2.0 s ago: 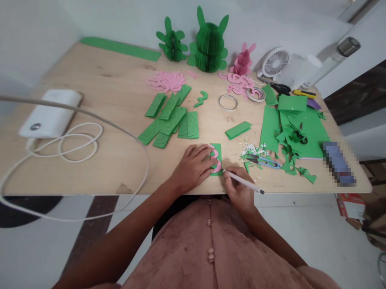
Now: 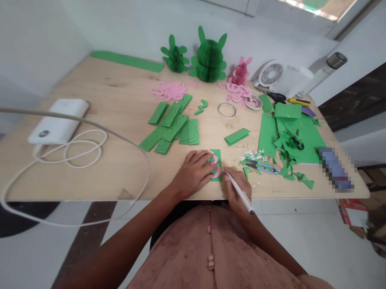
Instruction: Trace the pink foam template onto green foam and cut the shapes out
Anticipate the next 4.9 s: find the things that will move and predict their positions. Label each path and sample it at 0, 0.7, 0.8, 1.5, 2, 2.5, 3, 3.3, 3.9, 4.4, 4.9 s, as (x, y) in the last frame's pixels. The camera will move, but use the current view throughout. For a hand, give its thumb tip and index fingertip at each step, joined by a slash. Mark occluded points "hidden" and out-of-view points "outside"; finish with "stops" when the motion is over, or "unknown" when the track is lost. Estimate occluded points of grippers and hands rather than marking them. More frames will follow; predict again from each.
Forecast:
white pen with dark tip: (239, 191) (232, 193) stops

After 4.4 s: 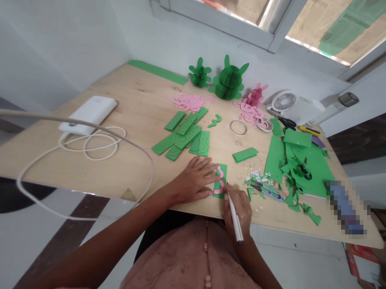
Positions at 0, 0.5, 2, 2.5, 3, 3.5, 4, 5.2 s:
white pen with dark tip: (234, 214) (234, 215) (237, 180) (235, 181) (235, 181) (236, 182) (237, 184) (238, 188)
right hand: (228, 196)/(224, 185) (229, 196)/(224, 185) (222, 173)/(221, 174) (221, 173)/(220, 173) (222, 173)/(221, 174) (223, 175)/(221, 176) (223, 177)/(222, 178) (224, 180)/(223, 181)

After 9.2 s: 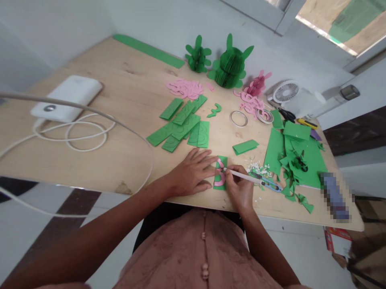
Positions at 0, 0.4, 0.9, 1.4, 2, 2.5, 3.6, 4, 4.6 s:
white pen with dark tip: (245, 177) (245, 176) (244, 177) (241, 175) (241, 175) (241, 174) (241, 190) (237, 194) (237, 195)
right hand: (227, 170)/(226, 172) (228, 170)/(227, 171) (227, 170)/(226, 171) (225, 169)/(225, 169) (223, 170)/(222, 171) (223, 170)/(221, 171) (226, 181)/(221, 174) stops

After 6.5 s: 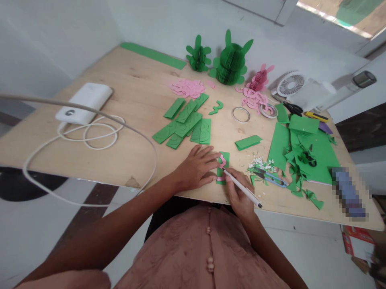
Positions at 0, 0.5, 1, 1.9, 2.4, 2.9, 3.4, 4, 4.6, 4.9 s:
right hand: (228, 178)/(223, 172) (228, 179)/(224, 173) (225, 173)/(224, 172) (225, 174)/(223, 172) (226, 175)/(224, 173) (228, 176)/(226, 174) (229, 177)/(227, 176) (229, 179)/(228, 178) stops

